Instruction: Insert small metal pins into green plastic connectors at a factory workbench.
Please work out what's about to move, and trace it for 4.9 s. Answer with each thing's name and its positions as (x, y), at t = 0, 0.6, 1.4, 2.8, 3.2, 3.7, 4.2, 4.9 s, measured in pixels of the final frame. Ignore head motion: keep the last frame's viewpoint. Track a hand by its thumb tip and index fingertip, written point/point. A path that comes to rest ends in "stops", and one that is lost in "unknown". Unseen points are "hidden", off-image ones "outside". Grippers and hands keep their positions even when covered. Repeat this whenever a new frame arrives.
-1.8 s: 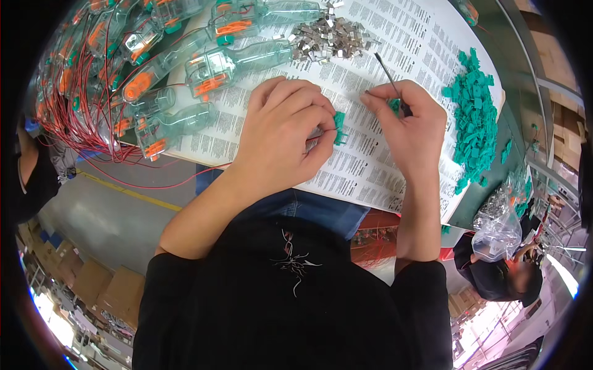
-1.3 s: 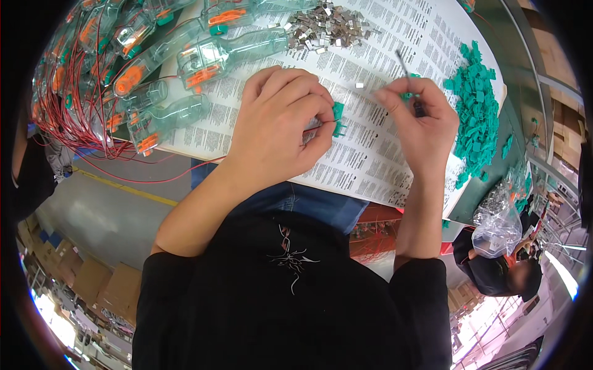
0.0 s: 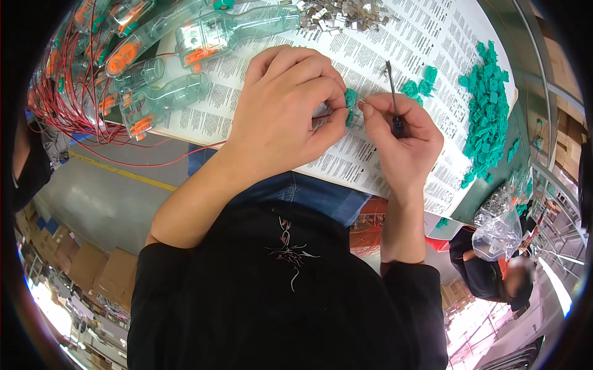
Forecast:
small black-handled screwdriver: (394, 100) (379, 112) (384, 113) (364, 125) (363, 126) (367, 127) (353, 129) (355, 116)
green plastic connector: (350, 105) (348, 105) (353, 105) (342, 117) stops
thin red wire: (190, 153) (191, 153) (194, 152) (172, 164) stops
left hand: (334, 112)/(329, 108) (336, 111)/(335, 103) (335, 115)/(340, 111) (322, 129)/(333, 111) stops
right hand: (366, 113)/(370, 102) (355, 121)/(362, 114) (361, 124)/(368, 114) (356, 126)/(360, 118) (355, 128)/(357, 121) (356, 129)/(358, 118) (358, 132)/(363, 128) (353, 128)/(359, 123)

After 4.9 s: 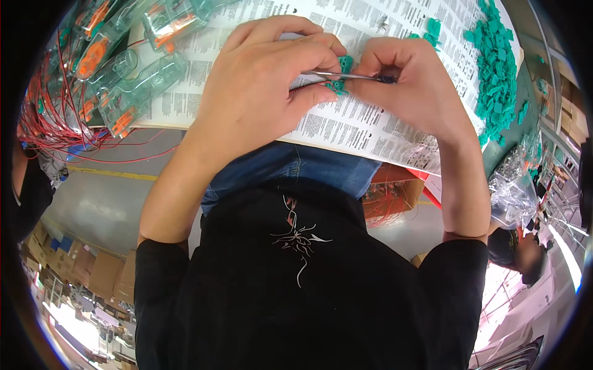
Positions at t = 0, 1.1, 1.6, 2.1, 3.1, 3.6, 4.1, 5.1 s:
small black-handled screwdriver: (357, 77) (379, 94) (379, 97) (381, 93) (379, 93) (376, 92) (367, 99) (351, 112)
thin red wire: (159, 154) (186, 161) (188, 162) (191, 162) (189, 162) (188, 161) (189, 158) (166, 99)
left hand: (324, 94)/(324, 73) (322, 80)/(319, 77) (342, 68)/(336, 66) (336, 85)/(329, 82) unknown
right hand: (356, 90)/(362, 85) (387, 102)/(398, 99) (384, 104)/(397, 110) (391, 94)/(412, 106) (384, 98)/(404, 112) (384, 94)/(406, 106) (371, 101)/(389, 80) (347, 101)/(343, 97)

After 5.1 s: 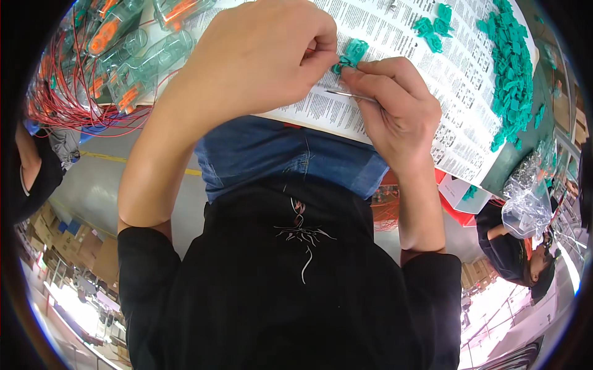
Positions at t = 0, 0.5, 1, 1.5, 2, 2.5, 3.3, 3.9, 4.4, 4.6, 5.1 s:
small black-handled screwdriver: (359, 96) (364, 97) (383, 74) (358, 109) (384, 134) outside hidden hidden hidden hidden hidden
green plastic connector: (350, 56) (352, 55) (344, 57) (338, 67) (364, 86) hidden hidden hidden hidden hidden hidden
thin red wire: (170, 76) (192, 69) (216, 64) (163, 100) hidden hidden hidden (556, 249) hidden hidden hidden
left hand: (321, 58)/(312, 52) (331, 51)/(309, 51) (323, 61)/(298, 66) (321, 69)/(340, 48) (327, 90)/(333, 64) unknown
right hand: (356, 86)/(351, 80) (356, 85)/(350, 70) (355, 79)/(357, 55) (360, 84)/(351, 70) (380, 102)/(378, 77) unknown

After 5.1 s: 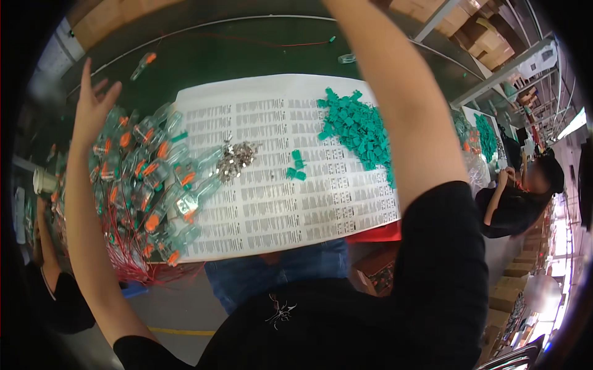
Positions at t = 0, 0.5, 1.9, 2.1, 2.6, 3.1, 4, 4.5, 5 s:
thin red wire: hidden hidden (255, 307) (235, 316) (252, 208) (266, 219) (210, 259) (207, 262) (193, 257)
left hand: (112, 89)/(100, 69) (152, 211)/(151, 197) (69, 176)/(60, 172) (209, 189)/(221, 205) (250, 212)/(259, 213) (256, 217)/(262, 222) (257, 218)/(255, 215) (261, 217)/(260, 214) (249, 216)/(250, 214)
right hand: outside (351, 61)/(347, 51) (326, 258)/(302, 260) (265, 301)/(256, 294) (267, 230)/(262, 224) (271, 216)/(266, 208) (265, 215)/(265, 213) (267, 217)/(267, 215) (299, 184)/(294, 169)

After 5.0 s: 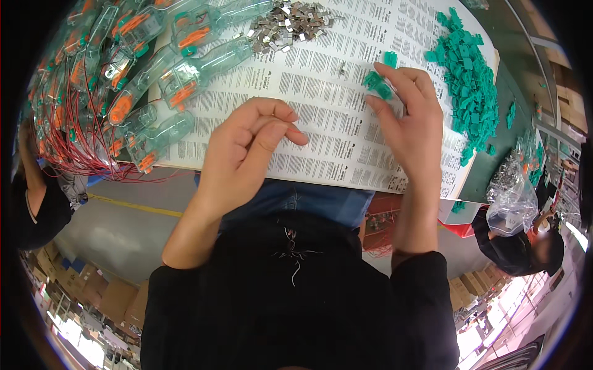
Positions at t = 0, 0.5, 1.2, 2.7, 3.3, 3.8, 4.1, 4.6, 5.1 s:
small black-handled screwdriver: hidden hidden (428, 87) (397, 112) (406, 132) (404, 164) (375, 169) (376, 130) (346, 131)
thin red wire: (171, 176) (166, 177) (186, 172) (289, 123) (282, 138) (315, 150) (289, 154) (201, 177) (194, 179)
green plastic connector: (378, 85) (325, 114) stops
small metal pin: (378, 60) (371, 68) (361, 79) (331, 106) (328, 113) (334, 136) (331, 145) (336, 133) hidden
left hand: (282, 123)/(285, 118) (265, 130)/(266, 124) (297, 103)/(300, 97) (315, 113)/(302, 103) (312, 119)/(301, 109) (320, 138)/(309, 138) (317, 151)/(319, 129) (317, 138)/(324, 132) (309, 133)/(313, 125)
right hand: (373, 101)/(379, 77) (350, 107)/(332, 90) (362, 80)/(367, 68) (325, 118)/(331, 93) (330, 124)/(348, 90) (346, 140)/(363, 112) (342, 147)/(339, 137) (343, 138)/(345, 127) (338, 132)/(340, 126)

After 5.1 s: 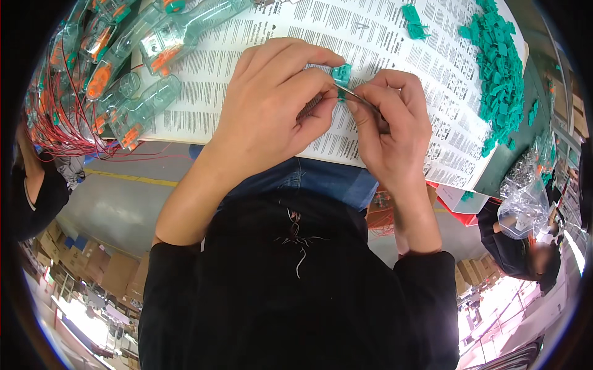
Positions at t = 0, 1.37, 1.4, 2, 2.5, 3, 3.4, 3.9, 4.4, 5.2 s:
small black-handled screwdriver: (363, 102) (360, 71) (363, 73) (363, 98) (357, 97) (377, 77) (392, 62) (362, 73) (406, 45) (401, 64)
thin red wire: (181, 155) (240, 170) (240, 170) (244, 166) (247, 164) (241, 155) (245, 148) (314, 98) (308, 105) (314, 101)
green plastic connector: (341, 81) (337, 78) (337, 79) (339, 78) (340, 78) (343, 90) (352, 75) (343, 75) (347, 77) (350, 79)
left hand: (319, 101)/(325, 92) (330, 83)/(322, 78) (332, 87)/(322, 82) (323, 92)/(315, 88) (324, 87)/(316, 83) (332, 91)/(346, 59) (326, 84)/(339, 58) (324, 89)/(325, 79) (330, 86)/(328, 79) (334, 87)/(333, 82)
right hand: (354, 102)/(357, 95) (351, 99)/(363, 101) (353, 101)/(363, 102) (389, 112)/(374, 98) (382, 106)/(372, 95) (423, 74)/(418, 65) (399, 67)/(393, 57) (342, 77)/(351, 71) (374, 52)/(374, 42) (367, 77)/(362, 65)

